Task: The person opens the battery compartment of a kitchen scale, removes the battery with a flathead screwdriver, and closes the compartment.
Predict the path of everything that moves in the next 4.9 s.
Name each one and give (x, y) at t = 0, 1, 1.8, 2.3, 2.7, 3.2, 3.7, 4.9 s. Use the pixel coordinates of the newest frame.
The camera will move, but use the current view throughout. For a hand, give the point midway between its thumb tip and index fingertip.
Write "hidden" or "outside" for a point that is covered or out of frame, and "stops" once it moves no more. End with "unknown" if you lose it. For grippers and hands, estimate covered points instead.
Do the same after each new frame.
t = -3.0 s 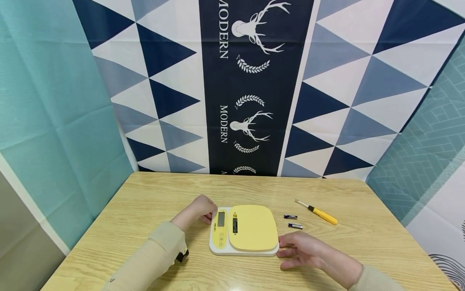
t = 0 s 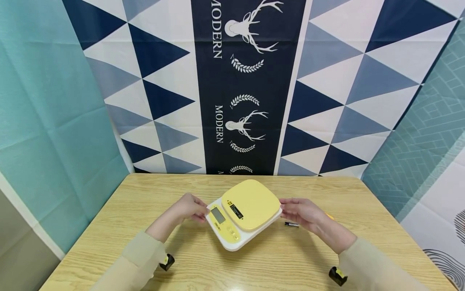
yellow and white kitchen scale: (244, 214) (242, 219) (244, 224) (246, 228) stops
left hand: (217, 212) (217, 227) (223, 246) (227, 253) stops
right hand: (287, 204) (281, 196) (276, 197) (272, 200) (268, 200) stops

